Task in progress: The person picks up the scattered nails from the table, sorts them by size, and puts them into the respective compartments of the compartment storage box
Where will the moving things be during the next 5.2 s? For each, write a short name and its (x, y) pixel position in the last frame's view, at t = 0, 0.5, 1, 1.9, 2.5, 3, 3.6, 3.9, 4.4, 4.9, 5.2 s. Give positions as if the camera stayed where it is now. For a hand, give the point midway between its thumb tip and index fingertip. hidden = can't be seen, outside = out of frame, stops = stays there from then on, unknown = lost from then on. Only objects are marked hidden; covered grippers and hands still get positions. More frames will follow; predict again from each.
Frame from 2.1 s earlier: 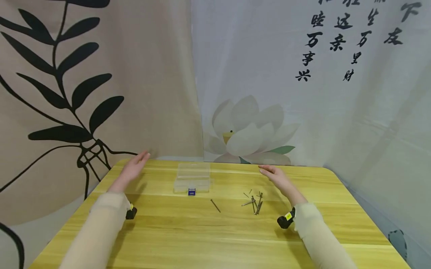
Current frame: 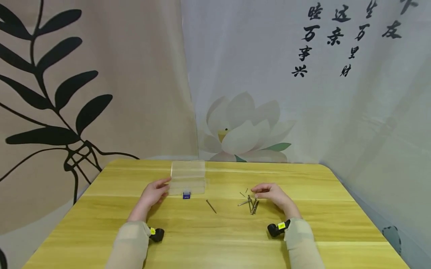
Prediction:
thin metal nail: (244, 203) (244, 203) (245, 202) (246, 193) (250, 179) (248, 180) (231, 171) (218, 167) (203, 169) (196, 172) (194, 177)
right hand: (249, 192) (245, 198) (246, 200) (246, 193) (251, 180) (248, 180) (231, 171) (218, 167) (204, 169) (197, 172) (195, 176)

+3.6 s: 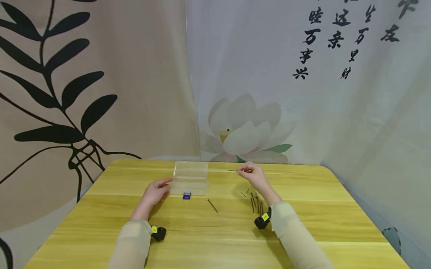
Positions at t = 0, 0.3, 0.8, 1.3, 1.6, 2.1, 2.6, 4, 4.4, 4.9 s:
thin metal nail: (232, 170) (220, 167) (205, 169) (198, 172) (196, 177) (196, 181) (196, 188) stops
right hand: (233, 171) (220, 167) (206, 168) (199, 171) (197, 176) (196, 179) (203, 176) (207, 200) (207, 203) (218, 202)

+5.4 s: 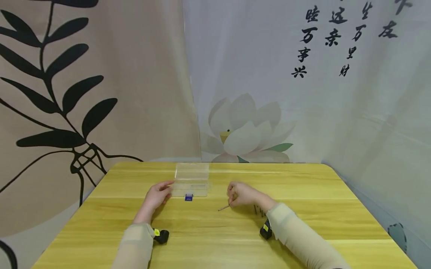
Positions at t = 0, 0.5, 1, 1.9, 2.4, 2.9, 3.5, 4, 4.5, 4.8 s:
thin metal nail: (224, 208) (226, 192) (230, 185) (231, 183) (219, 174) (203, 170) (196, 182) (196, 184) (197, 187) (198, 187)
right hand: (226, 205) (229, 191) (234, 186) (234, 184) (220, 176) (206, 171) (198, 179) (198, 182) (198, 183) (203, 177)

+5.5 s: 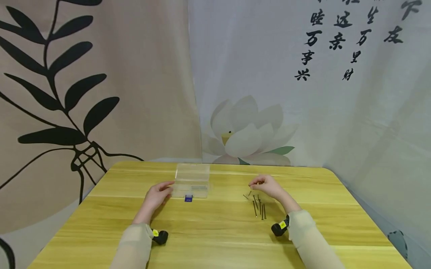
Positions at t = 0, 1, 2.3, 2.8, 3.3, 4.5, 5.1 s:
thin metal nail: (260, 207) (260, 207) (254, 204) (255, 202) (257, 188) (232, 179) (215, 175)
right hand: (246, 185) (255, 199) (258, 201) (260, 201) (259, 190) (235, 180) (218, 176)

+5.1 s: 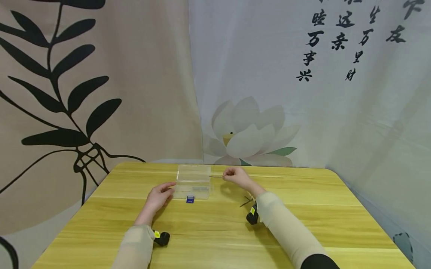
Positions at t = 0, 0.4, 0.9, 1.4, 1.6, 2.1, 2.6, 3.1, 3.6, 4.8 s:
thin metal nail: (216, 176) (206, 176) (199, 181) (201, 185) stops
right hand: (219, 177) (209, 176) (202, 181) (201, 183) (201, 184) (207, 177) (233, 182) (258, 195) (254, 193) (252, 198)

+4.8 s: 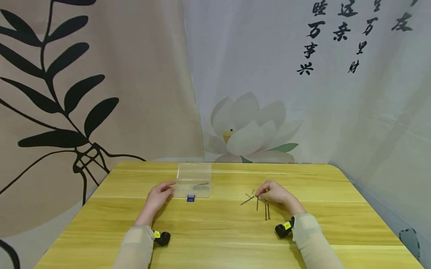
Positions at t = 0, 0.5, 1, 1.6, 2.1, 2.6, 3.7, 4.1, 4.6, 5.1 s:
thin metal nail: (257, 203) (254, 202) (253, 200) (255, 190) (256, 179) (256, 176) (242, 169) (221, 167) (199, 174) (192, 180)
right hand: (253, 196) (256, 197) (257, 198) (259, 189) (259, 180) (260, 177) (245, 170) (224, 168) (203, 173) (195, 179)

